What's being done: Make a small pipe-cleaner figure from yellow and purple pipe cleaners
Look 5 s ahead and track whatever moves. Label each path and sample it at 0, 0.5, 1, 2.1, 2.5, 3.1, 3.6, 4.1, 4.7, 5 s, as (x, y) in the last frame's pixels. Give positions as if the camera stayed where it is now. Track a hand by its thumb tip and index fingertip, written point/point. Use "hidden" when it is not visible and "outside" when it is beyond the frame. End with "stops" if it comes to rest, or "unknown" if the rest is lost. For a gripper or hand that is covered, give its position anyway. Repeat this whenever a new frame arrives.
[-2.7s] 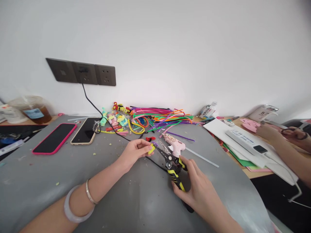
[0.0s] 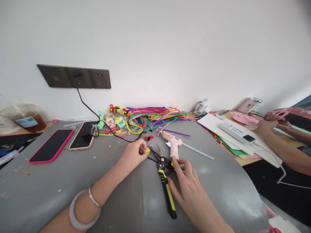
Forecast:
long purple pipe cleaner: hidden (163, 115) (163, 115) (162, 110) (176, 105) (202, 107) (192, 107) (199, 100) (195, 103) (186, 107)
left hand: (148, 153)/(145, 152) (149, 150)/(145, 149) (143, 138)/(141, 144) (142, 133)/(140, 141) (140, 131)/(141, 136) (141, 131)/(142, 138) (142, 132)/(143, 139) stops
right hand: (170, 176)/(169, 157) (172, 171)/(172, 153) (199, 138)/(195, 138) (166, 110)/(162, 112) (173, 103)/(173, 104) (187, 100)/(182, 101) (182, 101)/(182, 102) (198, 98)/(193, 96) (188, 98)/(187, 103) (174, 109)/(177, 111)

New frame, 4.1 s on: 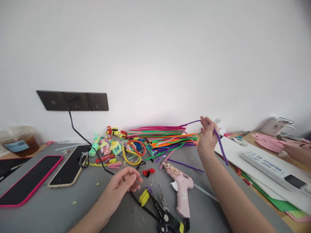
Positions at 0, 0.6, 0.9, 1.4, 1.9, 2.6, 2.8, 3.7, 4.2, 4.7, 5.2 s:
long purple pipe cleaner: (212, 127) (207, 130) (195, 134) (193, 133) (206, 135) (203, 138) (203, 138) (195, 138) (207, 137) (226, 141) (192, 146)
left hand: (138, 172)/(140, 180) (138, 173)/(140, 180) (138, 173)/(140, 181) (138, 174)/(140, 181) (138, 174)/(140, 181) (138, 174)/(140, 181) (138, 174)/(140, 180) (163, 135)/(164, 126) (151, 136)/(157, 134) (154, 139)/(154, 136) (160, 126)/(160, 127)
right hand: (210, 123)/(203, 120) (196, 123)/(197, 128) (181, 135)/(184, 136) (184, 134)/(186, 136) (198, 126)/(200, 129) (198, 124)/(198, 129) (198, 124)/(198, 129) (185, 128)/(185, 134) (196, 126)/(196, 131) (218, 123)/(218, 129) (185, 130)/(183, 130)

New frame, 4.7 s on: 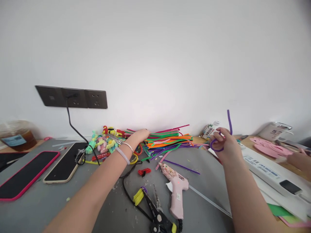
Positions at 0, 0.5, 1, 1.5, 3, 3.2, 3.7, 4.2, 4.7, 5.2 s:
long purple pipe cleaner: (223, 144) (188, 147) (164, 162) (153, 153) (134, 150) (135, 152) (140, 158) (140, 159) (140, 160) (141, 161)
left hand: (152, 139)/(152, 136) (158, 126)/(158, 127) (156, 154)/(155, 157) (133, 143)/(131, 144) (140, 158)/(136, 166) (144, 161)/(140, 168) (146, 169)/(136, 176) (146, 166)/(137, 175) stops
right hand: (215, 126)/(216, 131) (182, 131)/(180, 131) (158, 149)/(155, 150) (164, 136)/(157, 135) (145, 159)/(141, 159) (144, 165)/(140, 162) (142, 173)/(145, 174) (143, 171)/(144, 172) stops

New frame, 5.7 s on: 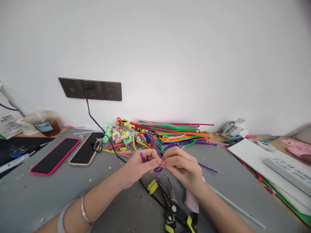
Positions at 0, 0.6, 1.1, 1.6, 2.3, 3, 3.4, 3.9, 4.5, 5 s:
long purple pipe cleaner: (159, 155) (159, 155) (155, 141) (164, 143) (169, 140) (166, 142) (166, 142) (165, 143) (167, 140) (169, 141)
left hand: (164, 159)/(154, 167) (164, 159)/(156, 166) (159, 160)/(148, 175) (163, 165)/(156, 172) (155, 151)/(154, 149) (155, 152)/(155, 154) (162, 158)/(155, 161) (159, 157)/(156, 157) (156, 160)/(158, 157) (157, 160)/(157, 158)
right hand: (164, 163)/(162, 169) (163, 163)/(162, 168) (166, 149)/(171, 154) (161, 154)/(159, 160) (164, 146)/(163, 153) (165, 148)/(166, 152) stops

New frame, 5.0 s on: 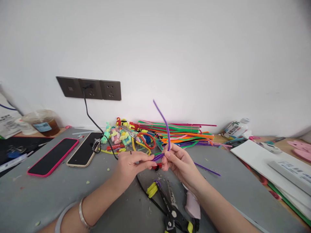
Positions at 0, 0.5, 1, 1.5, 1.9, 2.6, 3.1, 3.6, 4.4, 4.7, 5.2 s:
long purple pipe cleaner: (169, 142) (170, 143) (171, 152) (176, 157) (176, 155) (173, 160) (175, 158) (181, 163) (169, 157) (170, 154) (170, 152)
left hand: (156, 163)/(156, 161) (154, 160)/(156, 161) (157, 156)/(157, 155) (155, 152)/(154, 154) (159, 157)/(155, 159) (161, 172)/(161, 167) (160, 163)/(159, 163) (161, 157)/(156, 165) (165, 176)/(160, 182) (161, 168)/(160, 171) (157, 165)/(157, 166)
right hand: (165, 152)/(165, 155) (165, 151)/(166, 154) (160, 159)/(163, 162) (159, 162)/(160, 163) (160, 164)/(161, 165) (167, 169)/(166, 169) (166, 165)/(168, 167) (162, 166)/(165, 169) (160, 166)/(161, 165) (161, 160)/(160, 159) (159, 160)/(160, 159)

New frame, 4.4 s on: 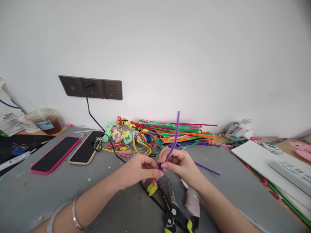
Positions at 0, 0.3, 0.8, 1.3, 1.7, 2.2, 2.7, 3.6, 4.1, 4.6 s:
long purple pipe cleaner: (169, 155) (171, 153) (171, 151) (171, 150) (171, 148) (171, 148) (170, 149) (171, 170) (171, 164) (168, 158)
left hand: (166, 174)/(161, 180) (161, 166)/(161, 170) (157, 163)/(158, 165) (155, 163)/(155, 167) (158, 163)/(157, 174) (156, 161)/(161, 166) (156, 158)/(159, 162) (162, 157)/(159, 161) (156, 153)/(153, 155) (166, 174)/(162, 177)
right hand: (161, 165)/(161, 164) (161, 158)/(161, 158) (160, 158)/(161, 158) (158, 158)/(161, 159) (163, 152)/(163, 152) (161, 154)/(160, 151) (161, 154)/(162, 153) (161, 162)/(160, 164) (160, 162)/(159, 162) (163, 161)/(165, 162)

